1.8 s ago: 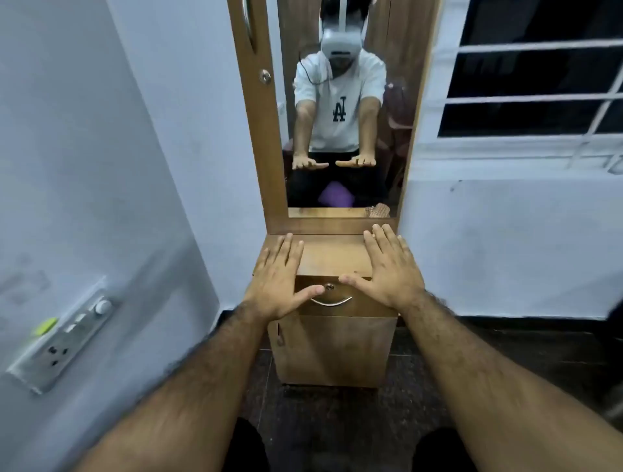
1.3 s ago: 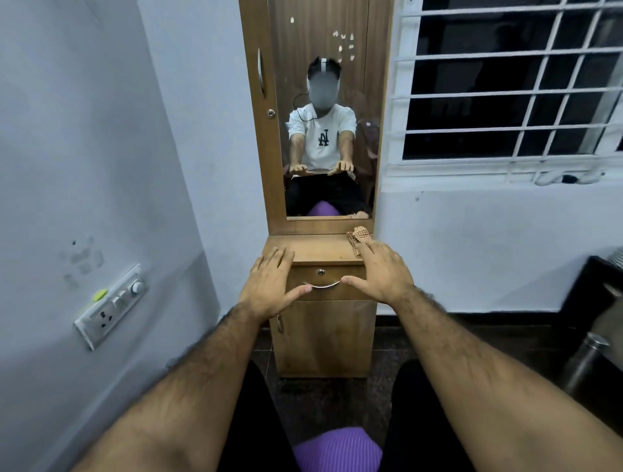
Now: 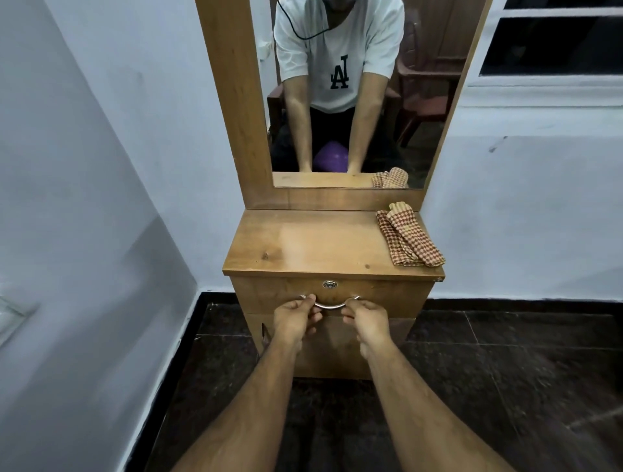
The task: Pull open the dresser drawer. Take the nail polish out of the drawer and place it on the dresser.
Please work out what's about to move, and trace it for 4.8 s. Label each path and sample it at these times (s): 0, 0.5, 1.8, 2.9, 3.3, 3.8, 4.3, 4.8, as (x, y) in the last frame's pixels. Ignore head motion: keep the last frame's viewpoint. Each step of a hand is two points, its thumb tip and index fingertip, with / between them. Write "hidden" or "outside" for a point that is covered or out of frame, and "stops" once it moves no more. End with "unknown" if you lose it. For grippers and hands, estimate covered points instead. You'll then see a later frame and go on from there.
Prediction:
wooden drawer with metal handle: (330, 296) (331, 316) (331, 427) (333, 460) (333, 457) stops
left hand: (313, 296)/(316, 304) (313, 319)/(314, 333) (295, 451)/(300, 374) (278, 445)/(299, 419) (278, 441)/(299, 418) (278, 386)/(283, 362) (257, 307)/(262, 292) (255, 311)/(269, 296)
right hand: (347, 302)/(345, 304) (344, 325)/(342, 329) (381, 455)/(382, 373) (387, 444)/(382, 423) (384, 447)/(380, 432) (361, 392)/(367, 400) (294, 320)/(292, 313) (293, 323)/(288, 317)

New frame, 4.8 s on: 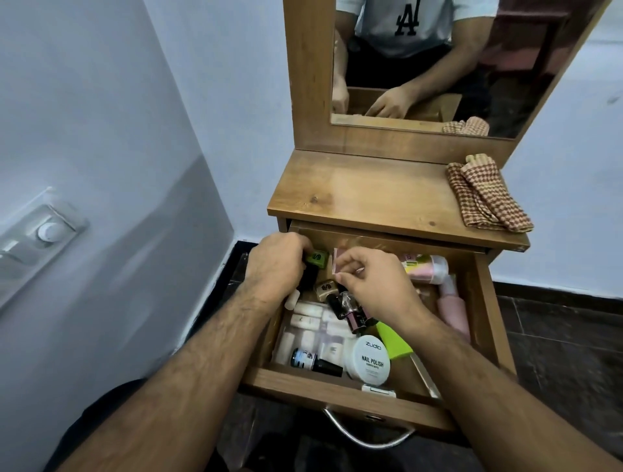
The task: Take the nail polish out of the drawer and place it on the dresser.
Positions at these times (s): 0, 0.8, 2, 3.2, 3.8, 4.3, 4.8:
dark nail polish with black cap: hidden (312, 242) (285, 189) (309, 144) stops
dark nail polish with white cap: (297, 293) (297, 293) (298, 260) (327, 140) (323, 139) (316, 139) (316, 139)
left hand: (297, 257)/(313, 245) (327, 245)/(325, 238) (294, 200)/(286, 188) (307, 151)/(304, 138) (306, 152)/(304, 142) (300, 148)/(299, 144) (301, 147)/(296, 145)
right hand: (338, 274)/(333, 267) (329, 266)/(327, 257) (295, 267)/(304, 270) (324, 140)/(331, 146) (324, 150)/(327, 143) stops

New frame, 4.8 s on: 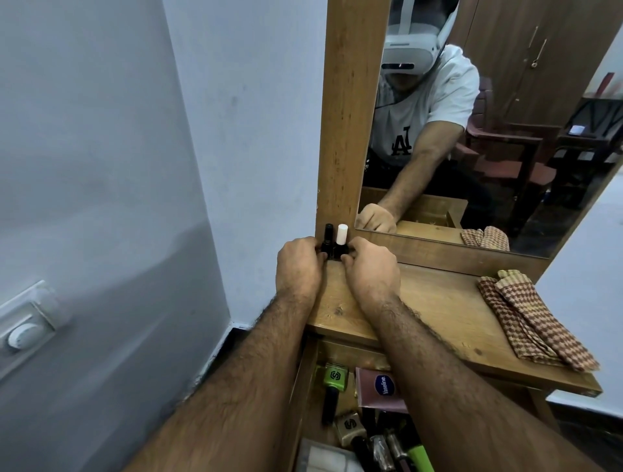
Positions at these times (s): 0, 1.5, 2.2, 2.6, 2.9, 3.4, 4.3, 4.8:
beige nail polish with black cap: (353, 434) (363, 449) (300, 334) (302, 320) (295, 309) (318, 262) (323, 254) (324, 252)
green nail polish with black cap: (334, 385) (334, 385) (332, 393) (333, 405) (331, 406) (378, 283) (348, 258) (345, 257)
left hand: (323, 248)/(317, 245) (366, 458)/(378, 432) (318, 348)/(303, 322) (322, 331)/(303, 316) (316, 316)/(293, 309) (339, 267)/(310, 254) (328, 265)/(315, 246) (318, 261)/(309, 251)
right hand: (345, 250)/(349, 245) (405, 443)/(406, 455) (341, 401)/(320, 376) (341, 413)/(327, 376) (333, 419)/(323, 383) (362, 290)/(375, 273) (354, 266)/(354, 250) (351, 267)/(355, 256)

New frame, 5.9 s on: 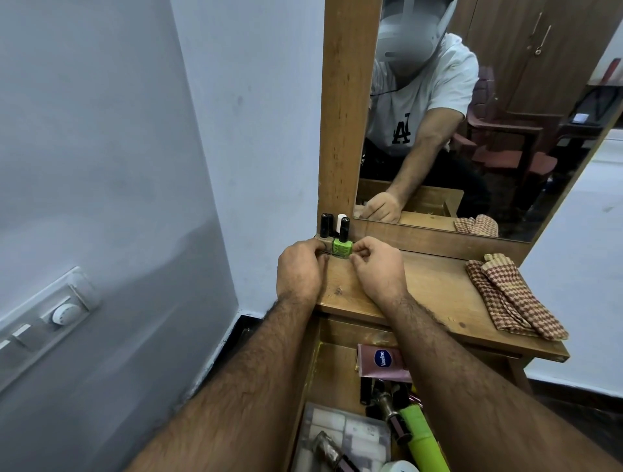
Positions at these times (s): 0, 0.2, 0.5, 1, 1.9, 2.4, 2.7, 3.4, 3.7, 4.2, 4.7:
yellow nail polish with black cap: hidden hidden hidden hidden (369, 371) (369, 381) (356, 395) (351, 341) (350, 331) stops
pink Vaseline tube: (386, 363) (386, 363) (386, 363) (386, 363) (443, 421) outside stops
left hand: (324, 250)/(324, 238) (325, 250)/(324, 239) (325, 250)/(328, 245) (356, 386)/(354, 368) (351, 373)/(358, 352) (358, 380)/(381, 358) (347, 375)/(355, 361) (357, 340)/(342, 323) (357, 333)/(341, 317) stops
right hand: (354, 251)/(352, 246) (355, 251)/(354, 246) (359, 254)/(359, 250) (414, 397)/(412, 400) (441, 408)/(432, 381) (427, 396)/(411, 379) (419, 384)/(396, 375) (400, 369)/(373, 359) (391, 382)/(384, 375) (385, 377)/(384, 361) (377, 409)/(368, 404)

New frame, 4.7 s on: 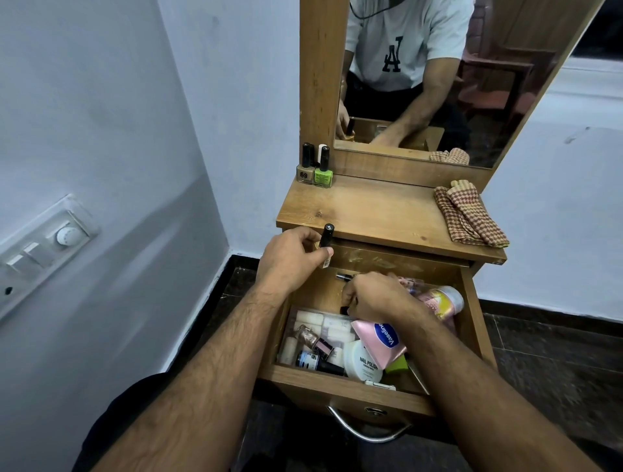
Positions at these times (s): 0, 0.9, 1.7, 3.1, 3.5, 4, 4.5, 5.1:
yellow nail polish with black cap: (325, 246) (316, 243) (313, 238) (306, 186) (309, 185) (304, 177) stops
black nail polish with pale blue label: (314, 362) (314, 362) (308, 352) (338, 197) (328, 187) (320, 180) stops
left hand: (331, 246)/(318, 236) (322, 242)/(309, 232) (319, 238)/(308, 231) (312, 193)/(298, 180) (305, 189)/(298, 176) (300, 179)/(293, 169) (298, 180)/(288, 170) (347, 303)/(347, 292)
right hand: (350, 308)/(343, 306) (332, 322)/(334, 329) (309, 345)/(320, 344) (333, 199)/(340, 187) (325, 190)/(331, 178) (319, 183)/(326, 173) (331, 186)/(338, 172) (404, 293)/(395, 291)

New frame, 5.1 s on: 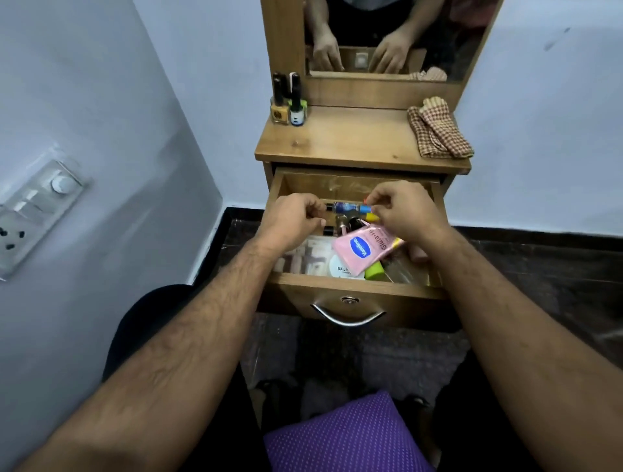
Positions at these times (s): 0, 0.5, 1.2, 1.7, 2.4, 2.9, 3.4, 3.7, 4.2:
small bottle with white label and dark cap: hidden (353, 218) (348, 216) (357, 196) (351, 197) (356, 198) (352, 201) (352, 199) (362, 140)
small glass bottle with dark patterned cap: (342, 226) (341, 230) (329, 224) (319, 212) (323, 249) (325, 254) (329, 239) (335, 215) (308, 138)
left hand: (325, 222)/(325, 212) (335, 228)/(345, 208) (333, 238)/(335, 205) (319, 223)/(322, 195) (323, 220)/(331, 217) (327, 263)/(329, 246) (332, 248)/(337, 239) (339, 228)/(334, 220) (314, 142)/(307, 132)
right hand: (375, 207)/(367, 207) (360, 226)/(344, 211) (346, 227)/(346, 220) (350, 193)/(357, 198) (347, 199)/(351, 199) (352, 200)/(356, 198) (346, 207)/(351, 201) (348, 206)/(350, 201) (354, 148)/(358, 140)

